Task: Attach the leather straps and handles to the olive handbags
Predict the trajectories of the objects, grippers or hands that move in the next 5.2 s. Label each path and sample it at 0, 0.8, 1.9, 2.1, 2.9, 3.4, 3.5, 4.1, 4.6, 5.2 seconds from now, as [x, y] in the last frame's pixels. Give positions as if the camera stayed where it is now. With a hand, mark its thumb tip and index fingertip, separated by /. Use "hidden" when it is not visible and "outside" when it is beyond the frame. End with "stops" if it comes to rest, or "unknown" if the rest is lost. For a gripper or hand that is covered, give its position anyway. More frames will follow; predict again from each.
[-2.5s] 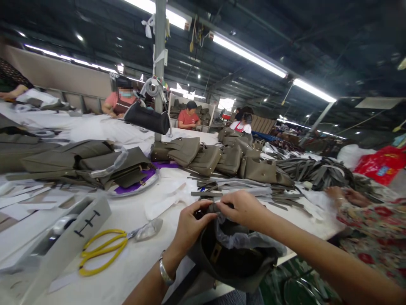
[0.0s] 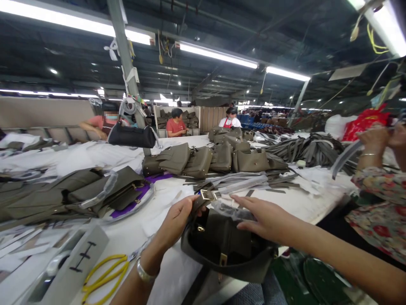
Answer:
olive handbag with plastic-wrapped handle: [228, 241] [240, 228] [245, 239] [246, 239] [248, 224] [246, 224] [245, 224] [257, 233] stops
left hand: [193, 198]/[206, 201] [219, 199]/[227, 198] [241, 201]/[244, 210] [244, 202]/[245, 214] [226, 200]/[231, 197] [223, 230]/[221, 211] [226, 231]/[224, 216] [248, 218]/[239, 225] [246, 228]/[244, 227] [251, 223]/[244, 229]
right hand: [239, 222]/[230, 196] [234, 164]/[229, 163] [248, 170]/[237, 169] [255, 171]/[245, 168] [221, 223]/[213, 211] [231, 233]/[226, 215] [231, 236]/[228, 218] [242, 241]/[242, 227] stops

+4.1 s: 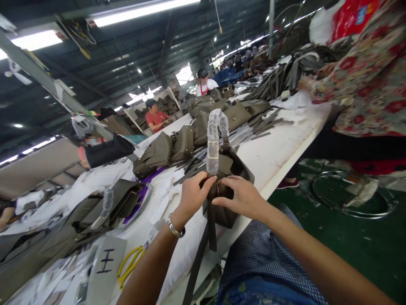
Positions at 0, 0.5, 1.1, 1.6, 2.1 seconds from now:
left hand: [214, 178]/[210, 187] [214, 188]/[214, 187] [218, 181]/[216, 189] [215, 189]/[216, 187] [212, 194]/[216, 186]

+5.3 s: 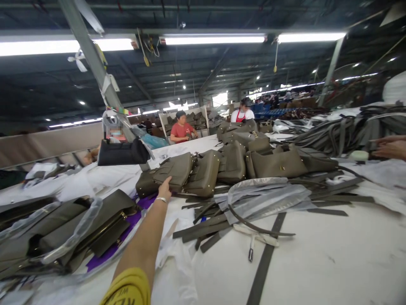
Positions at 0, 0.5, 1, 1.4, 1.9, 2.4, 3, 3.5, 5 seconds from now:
olive handbag with gold clasp: [174, 172] [175, 180] outside outside outside outside outside outside outside
olive leather strap: [246, 224] [246, 224] [246, 224] [246, 224] [246, 224] [246, 224] [246, 223] [253, 229] outside
left hand: [169, 175]/[170, 175] [151, 202]/[143, 194] outside outside outside outside outside [224, 248]/[227, 243] outside

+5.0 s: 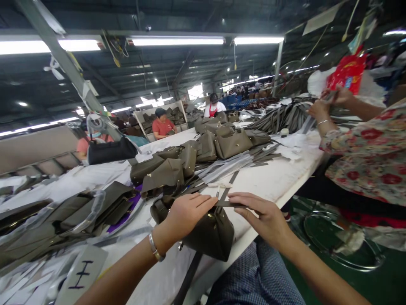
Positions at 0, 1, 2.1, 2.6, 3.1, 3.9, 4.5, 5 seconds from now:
olive leather strap: [222, 203] [224, 206] [217, 206] [221, 207] [220, 208] [220, 209] [220, 211] [220, 215]
left hand: [212, 208]/[218, 201] [213, 207]/[218, 202] [217, 205]/[208, 212] [220, 206]/[210, 209] [222, 207]/[209, 211] [217, 203]/[222, 194] [216, 206]/[219, 198] [223, 222]/[221, 214]
right hand: [236, 209]/[229, 200] [239, 211]/[237, 203] [218, 217]/[223, 208] [217, 214]/[221, 213] [214, 215]/[218, 211] [217, 218]/[221, 214] [221, 217]/[220, 217] [227, 221]/[226, 223]

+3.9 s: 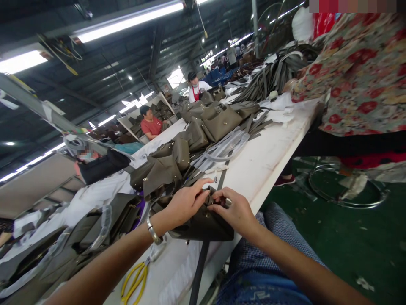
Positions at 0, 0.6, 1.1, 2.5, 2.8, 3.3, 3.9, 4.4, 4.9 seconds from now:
olive leather strap: [212, 197] [211, 199] [212, 204] [209, 204] [209, 204] [220, 208] [220, 209] [209, 205] [206, 204]
white-handled hand tool: [217, 169] [217, 169] [217, 169] [217, 169] [217, 169] [217, 169] [216, 164] [236, 203] [228, 213]
small metal bit: [216, 179] [216, 179] [216, 179] [216, 179] [216, 179] [217, 179] [217, 192] [217, 208] [217, 206]
left hand: [207, 192]/[211, 182] [207, 196]/[210, 187] [216, 209]/[213, 201] [209, 208]/[206, 199] stops
right hand: [210, 206]/[214, 201] [212, 206]/[213, 205] [219, 207]/[219, 210] [215, 207]/[216, 208] [215, 206]/[216, 207] [216, 182]/[217, 186] [215, 168]/[216, 167] [222, 210]/[223, 213] [220, 218]/[216, 218]

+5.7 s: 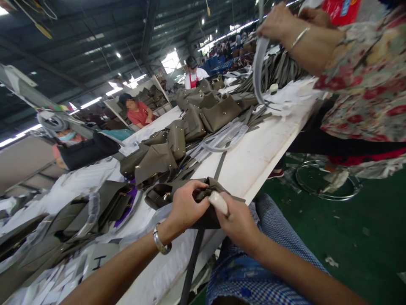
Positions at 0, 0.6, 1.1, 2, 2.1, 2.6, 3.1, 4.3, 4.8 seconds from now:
olive leather strap: [204, 194] [206, 190] [208, 190] [210, 193] [211, 193] [213, 194] [208, 193] [205, 190] [216, 196]
white-handled hand tool: [218, 202] [235, 191] [239, 194] [225, 189] [225, 188] [244, 195] [236, 204] [231, 189] [226, 157]
small metal bit: [214, 194] [215, 192] [220, 187] [211, 180] [212, 180] [229, 182] [217, 208] [213, 197] hidden
left hand: [206, 199]/[208, 191] [205, 189]/[207, 185] [207, 192]/[207, 186] [210, 192]/[209, 186] [209, 193]/[208, 186] [207, 194]/[207, 187] [209, 196]/[209, 189] [205, 196]/[208, 188] [195, 191]/[197, 178]
right hand: [216, 208]/[211, 204] [223, 194]/[220, 195] [226, 194]/[223, 191] [217, 195]/[217, 194] [217, 195]/[216, 194] [228, 193]/[224, 196] [220, 205]/[216, 211] [213, 196]/[211, 205] [221, 164]/[221, 160]

